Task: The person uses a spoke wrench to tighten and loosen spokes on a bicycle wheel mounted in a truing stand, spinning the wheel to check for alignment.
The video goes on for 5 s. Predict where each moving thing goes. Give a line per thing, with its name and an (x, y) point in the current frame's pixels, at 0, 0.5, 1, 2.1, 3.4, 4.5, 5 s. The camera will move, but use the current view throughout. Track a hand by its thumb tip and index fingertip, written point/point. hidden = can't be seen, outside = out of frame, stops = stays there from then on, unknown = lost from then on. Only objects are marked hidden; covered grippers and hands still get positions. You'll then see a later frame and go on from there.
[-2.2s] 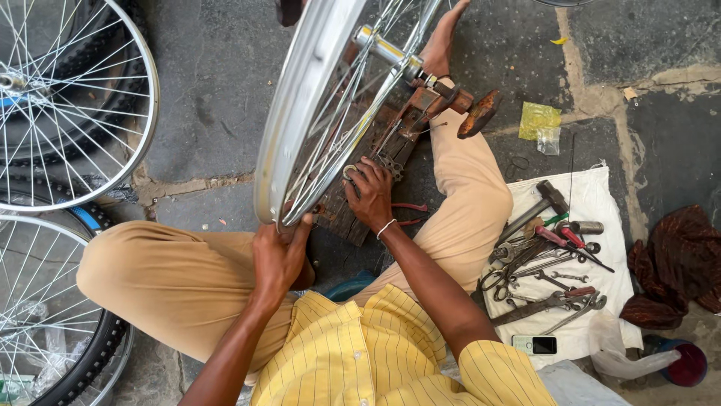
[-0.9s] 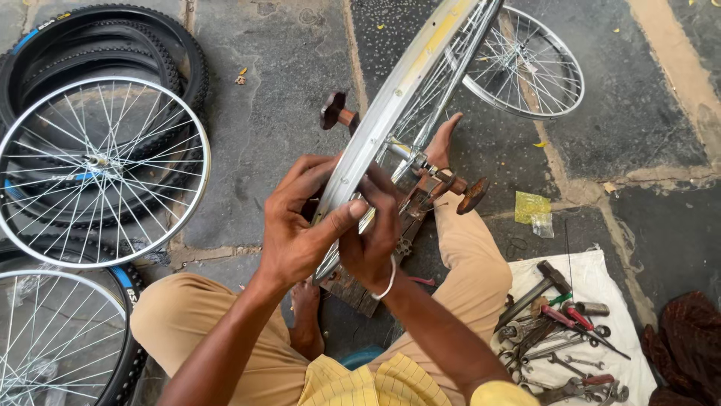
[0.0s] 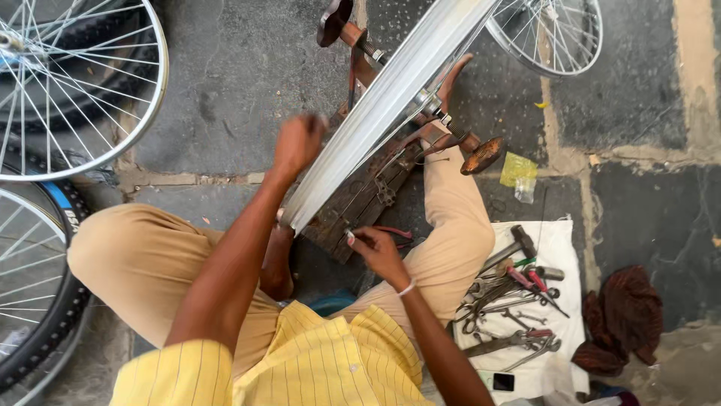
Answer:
silver spoked bicycle wheel: (394, 96) (394, 96) (394, 96) (401, 92) (460, 98) (408, 85) (398, 87)
small round metal spoke wrench: (350, 236) (366, 223) (369, 221) (314, 237) hidden (390, 211) (378, 219)
left hand: (320, 129)/(316, 135) (336, 174)/(314, 181) (336, 174)/(313, 186) (335, 170)/(313, 183) (333, 183)/(329, 172) (218, 139)/(236, 150) (313, 166)/(309, 164)
right hand: (353, 245)/(353, 241) (363, 229)/(367, 225) (366, 226)/(369, 221) (303, 228)/(306, 215) (348, 203)/(347, 171) (390, 213)/(389, 213) (375, 220)/(378, 221)

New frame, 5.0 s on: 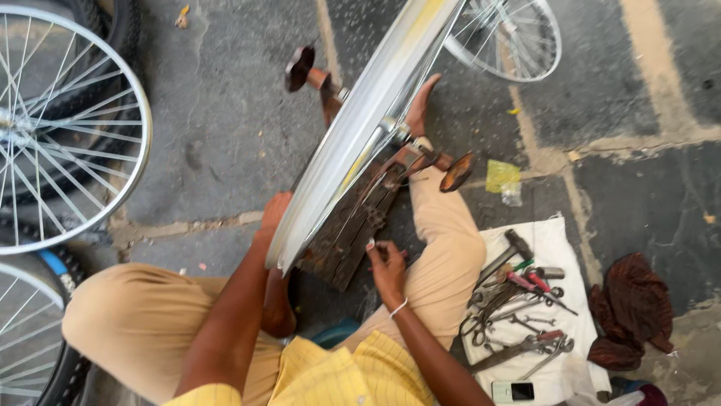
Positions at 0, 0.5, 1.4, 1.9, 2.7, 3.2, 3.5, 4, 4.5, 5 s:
silver spoked bicycle wheel: (370, 118) (370, 118) (371, 113) (391, 125) (387, 129) (393, 130) (393, 135) (449, 165) (546, 198) (464, 159)
small round metal spoke wrench: (371, 244) (366, 239) (336, 214) (340, 212) (339, 212) (338, 212) (338, 211) (314, 242) hidden hidden
left hand: (302, 198)/(297, 196) (317, 200)/(304, 197) (303, 167)/(296, 172) (250, 252)/(255, 247) (289, 262)/(291, 254) (299, 260)/(290, 248) (293, 265)/(283, 251) (298, 279)/(277, 245) (342, 225)/(319, 181) (404, 170)/(362, 68)
right hand: (368, 245)/(371, 246) (364, 242)/(366, 244) (335, 218)/(337, 209) (338, 221)/(340, 211) (338, 221)/(339, 213) (338, 221)/(339, 212) (337, 221)/(338, 212) (318, 259)/(317, 241) (333, 205)/(329, 164) (387, 141)/(385, 109)

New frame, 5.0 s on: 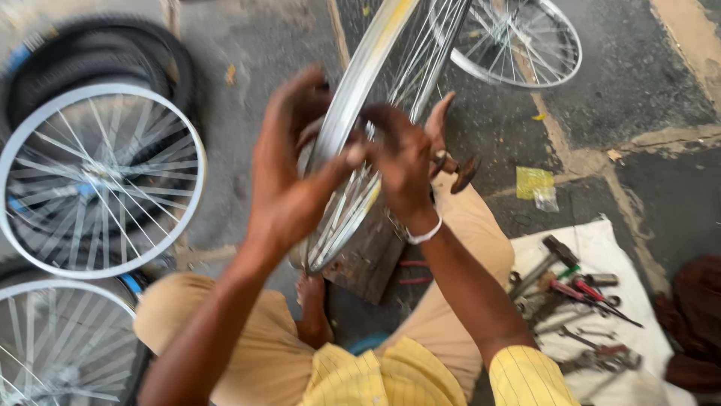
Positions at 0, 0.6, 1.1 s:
silver spoked bicycle wheel: (377, 124) (363, 118) (362, 146)
small round metal spoke wrench: hidden (399, 143) (366, 223)
left hand: (364, 153)/(318, 83) (275, 186)/(291, 173) (270, 237)/(280, 237)
right hand: (362, 139)/(360, 116) (393, 161)/(399, 146) (363, 230)/(366, 223)

